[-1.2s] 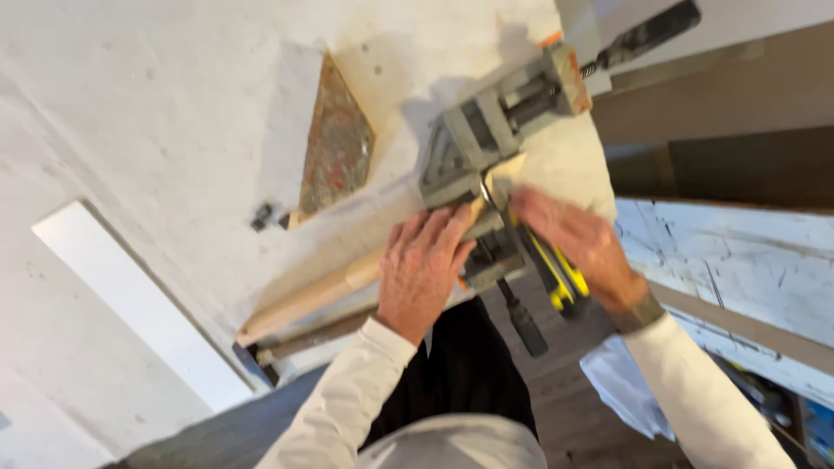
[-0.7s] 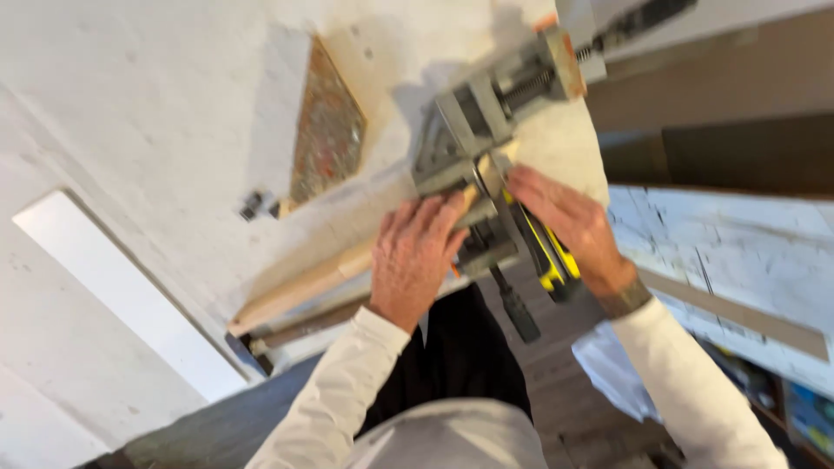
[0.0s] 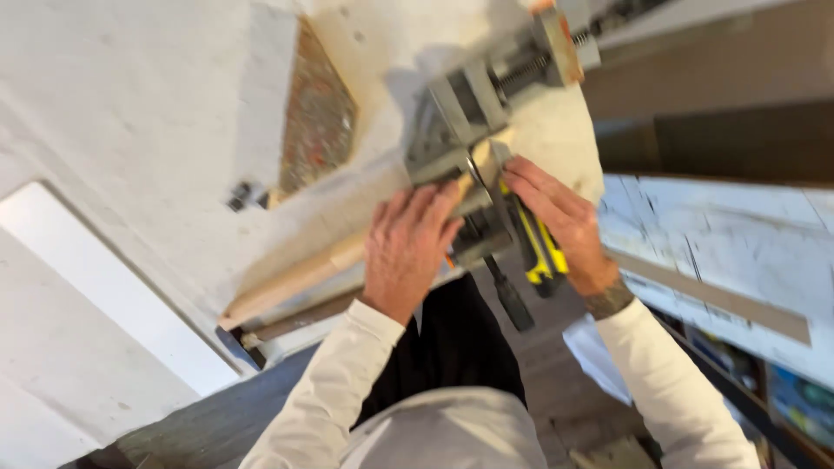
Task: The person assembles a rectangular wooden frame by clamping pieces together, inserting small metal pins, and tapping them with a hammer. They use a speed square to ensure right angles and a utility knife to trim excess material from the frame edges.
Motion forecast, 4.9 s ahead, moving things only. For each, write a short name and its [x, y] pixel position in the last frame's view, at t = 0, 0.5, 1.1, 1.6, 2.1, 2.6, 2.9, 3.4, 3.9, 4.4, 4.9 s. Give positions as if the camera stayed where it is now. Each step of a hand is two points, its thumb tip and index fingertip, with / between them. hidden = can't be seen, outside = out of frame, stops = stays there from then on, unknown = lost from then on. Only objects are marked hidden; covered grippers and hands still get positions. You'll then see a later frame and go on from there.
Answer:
yellow and black utility knife: [528, 229] [531, 239] [536, 220] [634, 278] [599, 314] [552, 361] outside outside outside outside [8, 452]
left hand: [459, 224]/[457, 186] [462, 220]/[460, 181] [462, 220]/[459, 183] [467, 226]/[451, 186] [506, 312]/[524, 316] outside outside outside outside outside outside
right hand: [534, 210]/[507, 185] [533, 217]/[506, 193] [536, 188]/[511, 163] [581, 252]/[596, 231] [786, 296]/[686, 293] [520, 389]/[492, 350] outside outside outside outside [32, 455]/outside

